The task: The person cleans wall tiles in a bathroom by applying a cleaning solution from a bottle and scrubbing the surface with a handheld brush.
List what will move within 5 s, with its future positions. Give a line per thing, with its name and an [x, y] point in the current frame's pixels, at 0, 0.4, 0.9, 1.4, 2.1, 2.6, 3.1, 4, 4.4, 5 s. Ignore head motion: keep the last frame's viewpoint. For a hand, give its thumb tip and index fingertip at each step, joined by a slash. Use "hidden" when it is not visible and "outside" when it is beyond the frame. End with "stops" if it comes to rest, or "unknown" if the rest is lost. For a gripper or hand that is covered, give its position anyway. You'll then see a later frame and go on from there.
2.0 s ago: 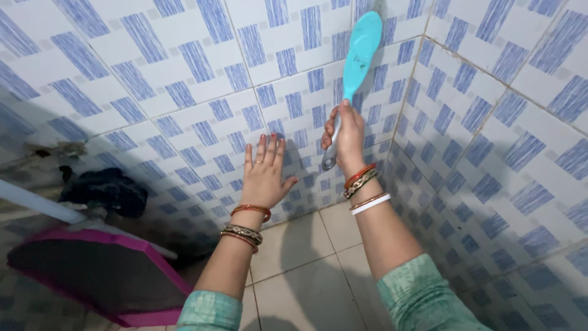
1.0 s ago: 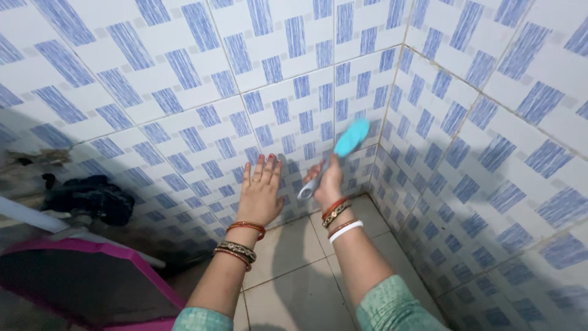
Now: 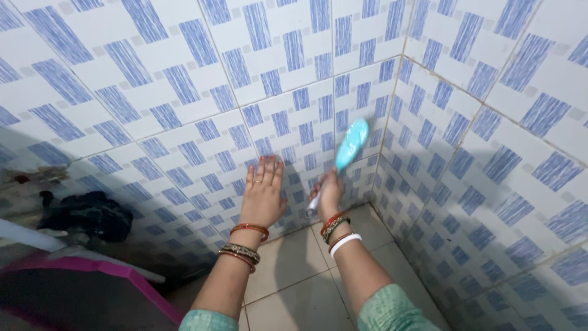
turquoise scrub brush with grey handle: [344, 161] [333, 117] [357, 117] [371, 118] [366, 115] [371, 158] [373, 152] [343, 107] [357, 184] [360, 195]
left hand: [283, 200]/[278, 162] [284, 205]/[275, 159] [286, 211]/[275, 169] [286, 217]/[275, 177] [279, 221]/[264, 183] stops
right hand: [334, 167]/[324, 179] [334, 141]/[324, 155] [351, 131]/[338, 147] [364, 122]/[351, 135] [364, 128]/[352, 144] [365, 158]/[353, 169] [370, 152]/[355, 163] [343, 126]/[329, 140] [357, 180]/[344, 187] [362, 191]/[350, 196]

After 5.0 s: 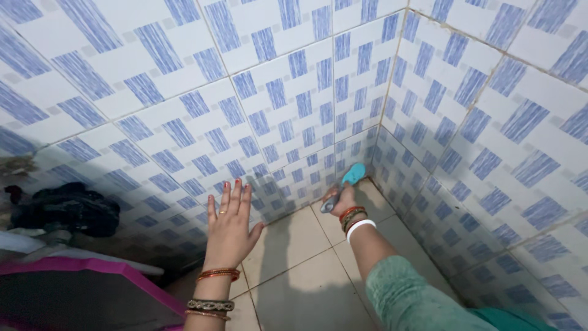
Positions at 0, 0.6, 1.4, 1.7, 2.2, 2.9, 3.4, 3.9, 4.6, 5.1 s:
turquoise scrub brush with grey handle: [347, 181] [355, 168] [344, 162] [347, 154] [341, 155] [345, 173] [343, 187] [338, 192] [343, 176] [334, 178]
left hand: [261, 224]/[246, 185] [262, 229]/[249, 185] [265, 226]/[249, 188] [272, 223]/[258, 183] [272, 226]/[258, 186] [270, 225]/[258, 182] [273, 224]/[257, 184] [268, 224]/[254, 185] [266, 219]/[251, 181] [267, 219]/[252, 181]
right hand: [349, 177]/[338, 183] [351, 170]/[340, 185] [339, 173]/[329, 175] [335, 169]/[326, 172] [334, 172]/[321, 179] [340, 177]/[329, 185] [340, 186]/[330, 193] [340, 191]/[329, 197] [334, 175]/[331, 181] [328, 179]/[319, 189]

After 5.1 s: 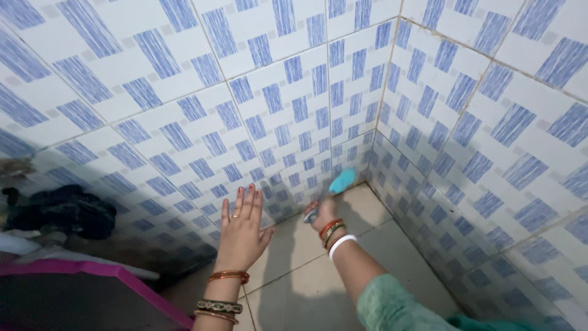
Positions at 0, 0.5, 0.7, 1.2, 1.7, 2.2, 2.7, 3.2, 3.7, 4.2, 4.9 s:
turquoise scrub brush with grey handle: [335, 188] [328, 170] [338, 194] [334, 171] [334, 154] [350, 161] [343, 186] [340, 185] [336, 162] [333, 152] [341, 139]
right hand: [330, 190]/[320, 200] [321, 183]/[307, 191] [335, 194]/[325, 203] [328, 183]/[318, 193] [328, 171]/[317, 180] [344, 171]/[329, 180] [343, 186]/[331, 195] [336, 188]/[323, 198] [330, 178]/[318, 187] [326, 169]/[315, 180] [338, 156]/[322, 165]

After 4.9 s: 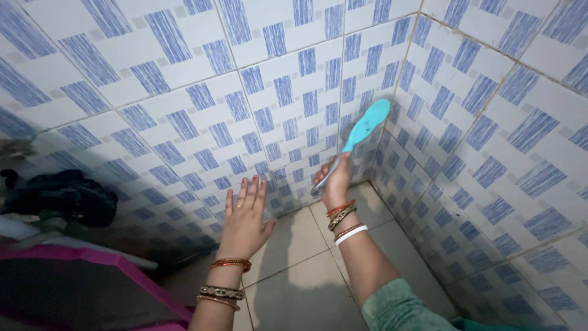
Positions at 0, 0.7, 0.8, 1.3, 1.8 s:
turquoise scrub brush with grey handle: [354, 139] [326, 140] [306, 145] [320, 93] [327, 143]
left hand: [273, 221]/[261, 182] [271, 222]/[258, 183] [269, 221]/[256, 182] [265, 221]/[249, 182] [257, 221]/[237, 182]
right hand: [350, 156]/[333, 164] [318, 159]/[310, 169] [303, 164]/[307, 166] [321, 116]/[331, 118] [343, 156]/[353, 149]

